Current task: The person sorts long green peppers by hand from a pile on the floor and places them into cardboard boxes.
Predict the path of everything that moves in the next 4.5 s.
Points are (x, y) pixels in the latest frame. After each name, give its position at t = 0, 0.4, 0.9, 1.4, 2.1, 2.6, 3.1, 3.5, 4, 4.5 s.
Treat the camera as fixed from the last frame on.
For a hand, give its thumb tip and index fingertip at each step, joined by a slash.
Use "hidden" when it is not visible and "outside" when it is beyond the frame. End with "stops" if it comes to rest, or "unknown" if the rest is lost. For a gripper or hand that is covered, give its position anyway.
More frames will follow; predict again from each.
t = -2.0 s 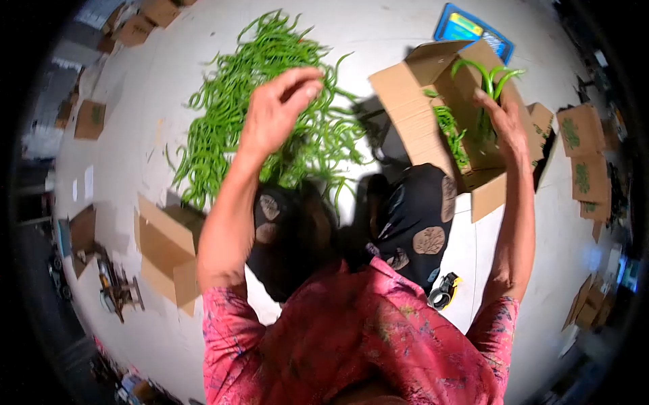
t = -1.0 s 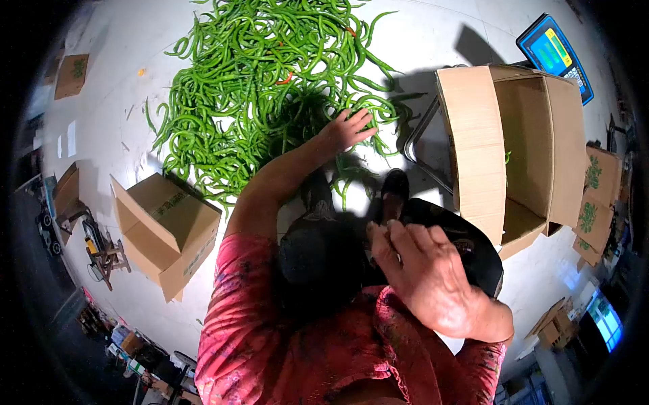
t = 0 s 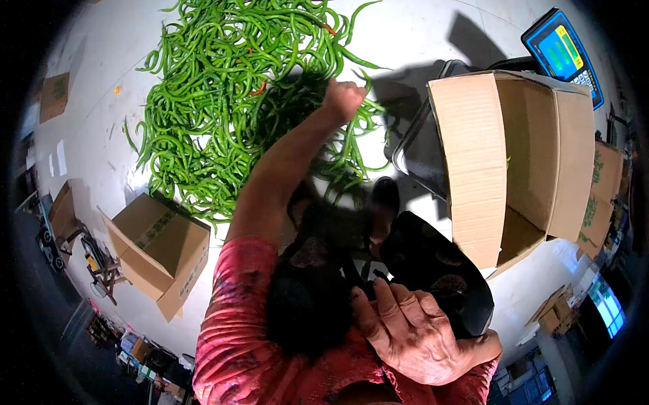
bunch of green peppers: (363, 106) (367, 120) (363, 124) (348, 108) (155, 262) (393, 276) (398, 272) (427, 307) (350, 287) (434, 275)
bunch of green peppers: hidden hidden hidden hidden hidden hidden (577, 299) (519, 321) (569, 309) (485, 319)
left hand: (354, 96)/(356, 95) (349, 124)/(356, 116) (350, 130)/(370, 123) (343, 132)/(350, 108) (254, 362)/(284, 227) (413, 310)/(403, 224) (424, 312)/(441, 270) (442, 329)/(464, 271) (407, 344)/(429, 239) (446, 302)/(454, 240)
right hand: (379, 324)/(364, 291) (383, 328)/(365, 299) (380, 329)/(365, 296) (385, 323)/(368, 294) (386, 344)/(410, 267) (385, 356)/(407, 333) (512, 342)/(542, 281) (463, 355)/(479, 313) (586, 302)/(578, 294) (502, 335)/(505, 275)

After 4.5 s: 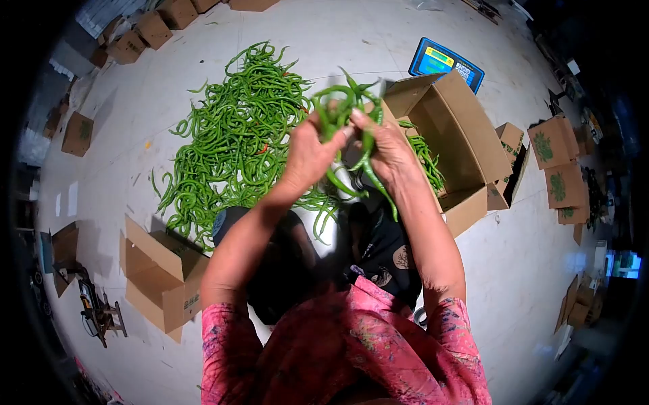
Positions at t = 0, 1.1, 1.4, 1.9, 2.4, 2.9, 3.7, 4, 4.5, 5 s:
bunch of green peppers: (335, 122) (288, 117) (319, 114) (305, 127) (319, 135) (332, 144) (345, 138) (397, 101) (419, 177) hidden
bunch of green peppers: (367, 132) (383, 119) (365, 130) (442, 119) (472, 163) hidden hidden hidden hidden hidden
left hand: (347, 133)/(336, 111) (301, 99)/(298, 96) (349, 126)/(341, 111) (322, 107)/(328, 98) (331, 111)/(342, 105) (335, 109)/(354, 104) (322, 100)/(360, 107) (341, 123)/(345, 117) (224, 189)/(227, 188) (217, 221)/(208, 217)
right hand: (358, 112)/(355, 108) (371, 113)/(367, 109) (355, 130)/(345, 112) (442, 111)/(445, 97) (474, 158)/(471, 142) (412, 140)/(407, 135) (343, 143)/(326, 132) (400, 111)/(395, 103) (399, 153)/(399, 138) (316, 199)/(303, 181)

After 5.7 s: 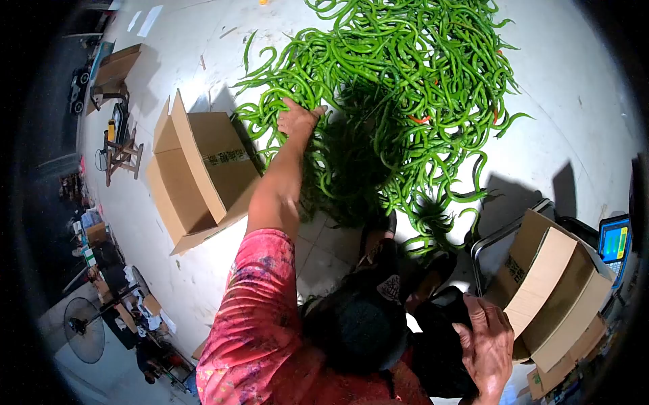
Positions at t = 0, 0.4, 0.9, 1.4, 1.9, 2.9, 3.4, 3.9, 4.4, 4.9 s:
bunch of green peppers: (296, 109) (297, 107) (302, 102) (433, 144) outside (518, 389) (519, 389) (510, 385) (491, 371) (507, 392)
bunch of green peppers: hidden hidden hidden hidden hidden (567, 362) (557, 367) (557, 372) (571, 367) (586, 338)
left hand: (319, 118)/(288, 103) (315, 111)/(285, 97) (319, 130)/(304, 103) (417, 145)/(447, 78) outside/(567, 360) (538, 372)/(546, 363) (542, 376)/(560, 350) (535, 378)/(549, 351) (551, 335)/(566, 315) (543, 369)/(554, 351)
right hand: (458, 327)/(471, 298) (465, 323)/(471, 294) (459, 332)/(470, 304) (475, 342)/(491, 320) (536, 401)/(551, 356) (566, 364)/(571, 349) (548, 376)/(562, 348) (548, 381)/(570, 354) (571, 372)/(587, 351) (566, 340)/(583, 335)

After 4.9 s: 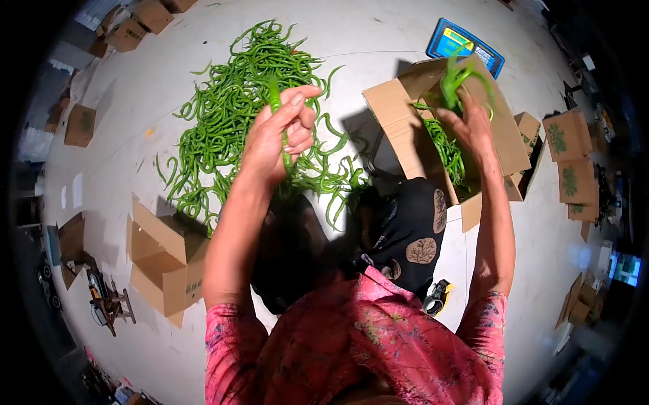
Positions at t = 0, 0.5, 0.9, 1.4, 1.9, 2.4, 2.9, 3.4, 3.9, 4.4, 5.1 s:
bunch of green peppers: (279, 122) (373, 91) (449, 109) hidden hidden hidden hidden hidden hidden hidden hidden
bunch of green peppers: hidden hidden hidden hidden hidden (207, 140) (207, 140) (210, 137) (213, 141) (223, 140) (190, 109)
left hand: (298, 98)/(317, 93) (368, 152)/(364, 128) (219, 140)/(224, 131) (238, 212)/(219, 200) (231, 190)/(220, 178) (213, 145)/(215, 122) (212, 142)/(218, 121) (213, 143)/(221, 118) (218, 148)/(224, 122) (219, 152)/(217, 126) (177, 95)/(183, 70)
right hand: (443, 105)/(456, 87) (367, 116)/(362, 113) (464, 123)/(468, 111) (326, 170)/(317, 149) (330, 172)/(320, 151) (328, 170)/(319, 151) (324, 158)/(313, 144) (325, 157)/(313, 146) (324, 167)/(314, 147) (318, 163)/(309, 143) (317, 144)/(314, 130)

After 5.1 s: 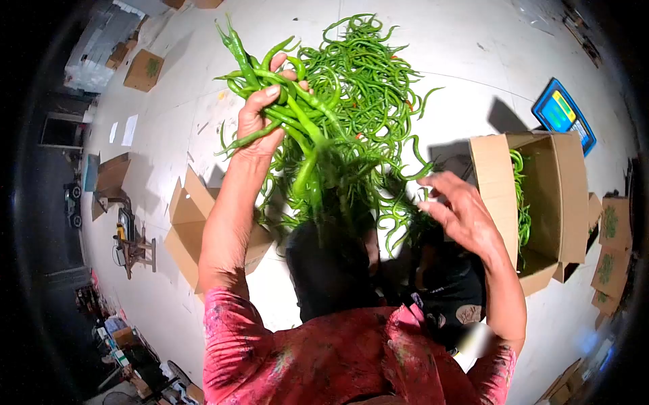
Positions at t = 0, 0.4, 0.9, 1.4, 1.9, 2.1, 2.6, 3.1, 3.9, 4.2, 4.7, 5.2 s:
bunch of green peppers: (284, 106) (334, 105) (405, 130) (433, 139) (449, 141) (417, 124) (399, 121) (436, 150) (449, 170) (441, 165) (454, 175) (430, 128)
small bunch of green peppers: hidden hidden (441, 231) (449, 239) (473, 238) (483, 226) (591, 199) hidden hidden hidden hidden hidden
bunch of green peppers: hidden hidden hidden hidden hidden hidden hidden hidden (509, 200) (512, 192) (513, 192) (520, 186)
left hand: (275, 90)/(284, 58) (310, 70)/(329, 34) (397, 90)/(395, 57) (462, 146)/(443, 84) (434, 137)/(460, 92) (404, 102)/(414, 79) (381, 93)/(408, 84) (446, 131)/(462, 117) (473, 168)/(477, 163) (469, 169)/(470, 155) (480, 185)/(483, 171) (466, 157)/(454, 130)
right hand: (428, 204)/(427, 185) (417, 209)/(409, 177) (450, 209)/(427, 193) (438, 214)/(425, 197) (481, 201)/(455, 191) (483, 206)/(463, 190) (586, 215)/(578, 196) (495, 212)/(512, 164) (498, 224)/(486, 179) (508, 210)/(491, 173) (506, 202)/(501, 175) (516, 180)/(515, 168)

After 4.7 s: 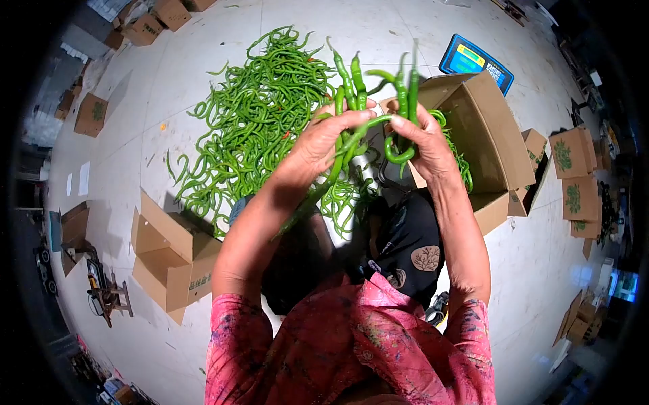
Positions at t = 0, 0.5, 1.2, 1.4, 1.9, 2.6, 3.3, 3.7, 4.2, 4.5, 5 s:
bunch of green peppers: (347, 116) (317, 85) (373, 139) (342, 148) (348, 132) (360, 95) (469, 121) hidden hidden hidden hidden
bunch of green peppers: (403, 111) (418, 113) (433, 119) (488, 117) hidden hidden hidden hidden hidden hidden hidden
small bunch of green peppers: hidden hidden hidden hidden hidden hidden hidden hidden (338, 206) (345, 200) (344, 176)
left hand: (368, 114)/(373, 107) (342, 92)/(334, 81) (400, 134)/(397, 119) (364, 101)/(375, 95) (328, 75)/(369, 80) (382, 118)/(377, 93) (348, 94)/(356, 87) (244, 128)/(247, 125) (321, 204)/(327, 197) (343, 216)/(348, 212) (333, 173)/(338, 163)
right hand: (395, 118)/(389, 105) (409, 107)/(410, 101) (429, 107)/(431, 94) (489, 115)/(488, 98) (429, 131)/(431, 118) (374, 114)/(372, 97) (485, 120)/(482, 114) (424, 131)/(422, 118) (387, 140)/(390, 128) (390, 145)/(392, 136) (387, 161)/(385, 146)

